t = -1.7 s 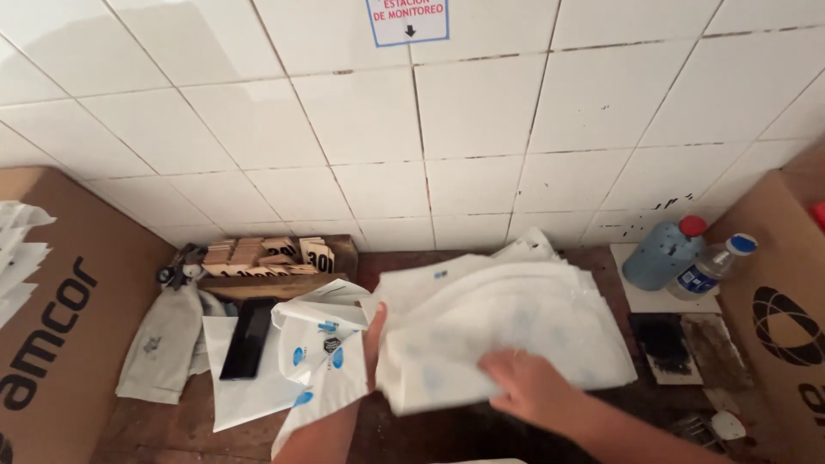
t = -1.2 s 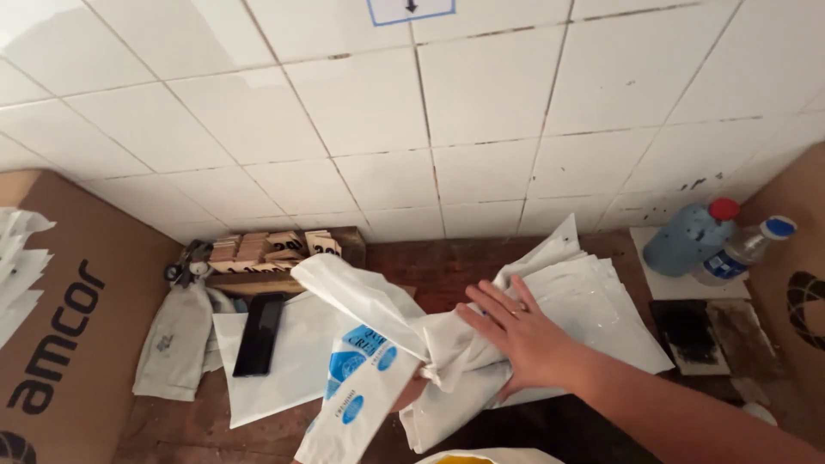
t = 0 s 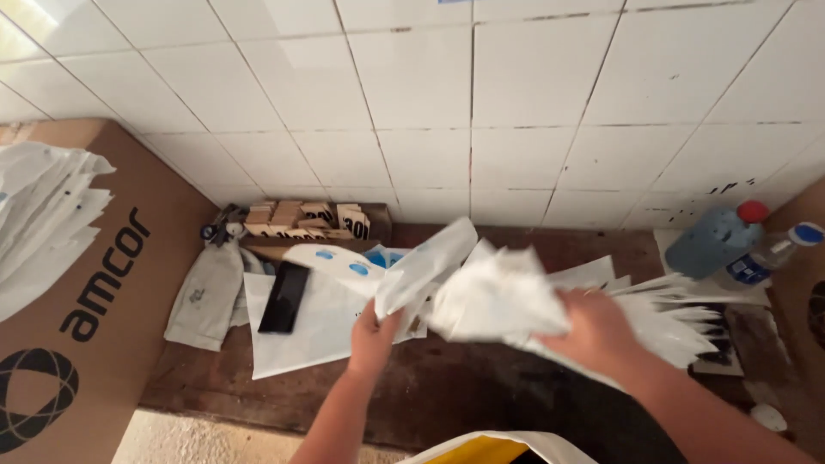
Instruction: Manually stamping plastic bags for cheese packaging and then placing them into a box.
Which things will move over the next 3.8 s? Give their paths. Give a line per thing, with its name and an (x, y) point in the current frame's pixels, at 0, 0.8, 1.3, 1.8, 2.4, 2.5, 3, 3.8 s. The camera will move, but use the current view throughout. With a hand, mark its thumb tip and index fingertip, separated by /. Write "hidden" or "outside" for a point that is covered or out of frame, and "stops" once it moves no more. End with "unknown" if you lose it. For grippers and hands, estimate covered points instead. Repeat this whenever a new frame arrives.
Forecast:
stack of white plastic bags: (567, 316) (528, 321) (526, 325) (534, 322) (531, 312) (533, 314) (533, 358) (525, 358)
white bag with blue print: (393, 273) (358, 305) (346, 303) (391, 292) (374, 301) (373, 300) (408, 266) (428, 288)
left hand: (399, 310)/(391, 297) (391, 324)/(388, 318) (417, 287)/(412, 262) (463, 365)/(470, 333) (432, 356)/(434, 350) (430, 355)/(427, 346) (484, 362)/(492, 324) (466, 308)/(455, 302)
right hand: (535, 340)/(553, 309) (475, 340)/(473, 310) (471, 346)/(466, 323) (472, 342)/(479, 295) (474, 331)/(455, 283) (477, 334)/(459, 287) (512, 333)/(518, 284) (515, 420)/(502, 326)

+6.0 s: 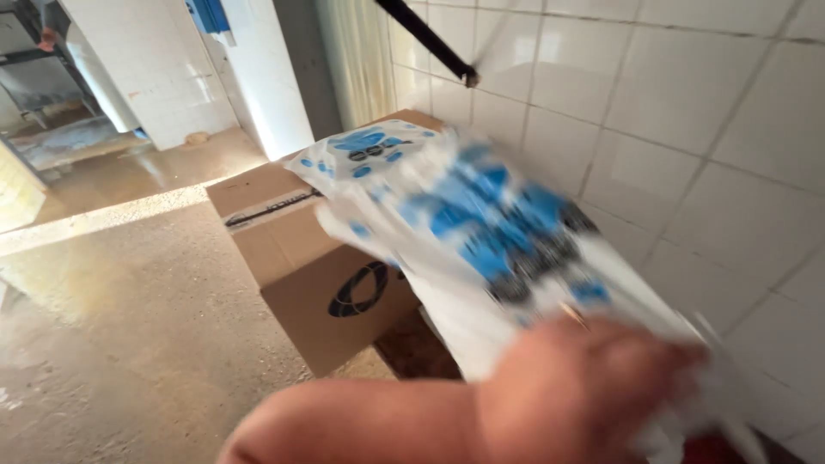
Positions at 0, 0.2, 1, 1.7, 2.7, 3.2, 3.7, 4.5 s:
stack of white plastic bags: (528, 277) (432, 227) (238, 249) stops
white bag with blue print: (483, 232) (378, 149) hidden hidden hidden hidden hidden hidden
brown cardboard strip: (530, 377) (530, 377) (530, 377) (530, 377) (503, 387) (508, 345) (493, 313) (502, 324)
black smartphone: (426, 344) (426, 344) (426, 344) (426, 344) (399, 317) (390, 321) (405, 334) (405, 334)
flat white plastic bag: (475, 382) (475, 382) (475, 382) (475, 382) (451, 344) (447, 336) (461, 333) (495, 346)
left hand: (667, 403)/(694, 351) (460, 255)/(489, 221) unknown
right hand: (587, 394)/(581, 321) (445, 315)/(452, 280) outside outside (502, 394)/(501, 388) (496, 352)/(500, 351) (502, 324)/(488, 327) outside

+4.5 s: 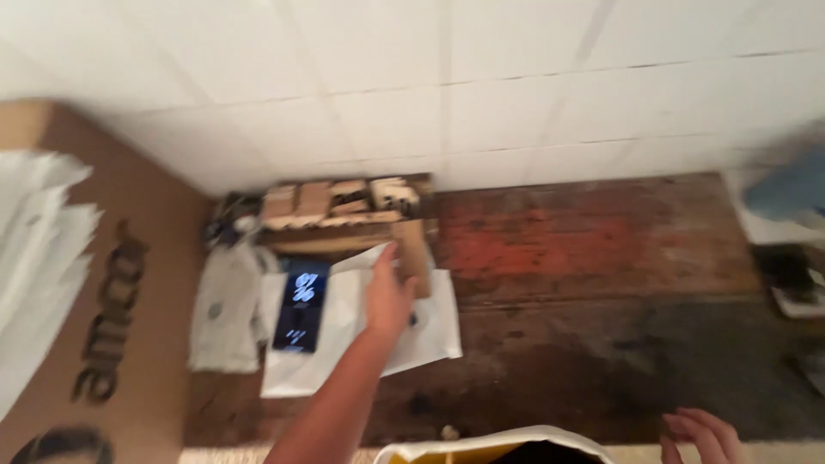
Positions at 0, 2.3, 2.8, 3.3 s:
bundle of red plastic bags: hidden outside (673, 287) (622, 299)
right hand: (663, 434)/(664, 417) outside (559, 394)/(556, 371) (530, 431)/(510, 369)

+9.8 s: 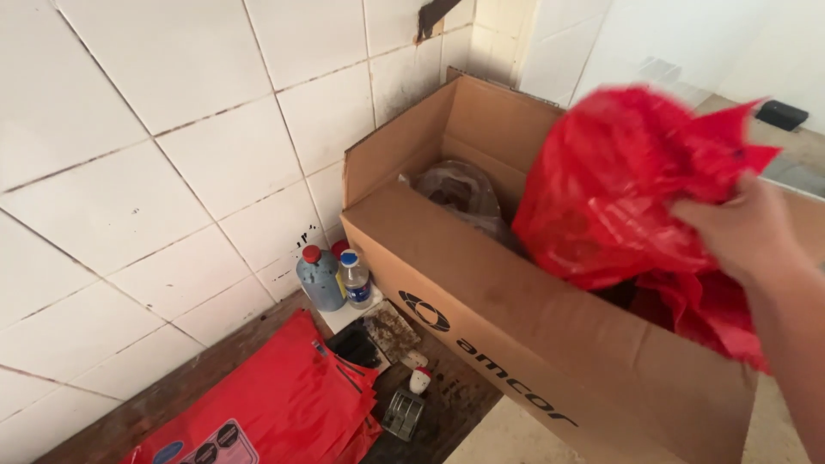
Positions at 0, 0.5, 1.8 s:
bundle of red plastic bags: (632, 187) (527, 247) (455, 336)
right hand: (671, 209)/(675, 186) (574, 313)/(599, 239) (531, 412)/(477, 322)

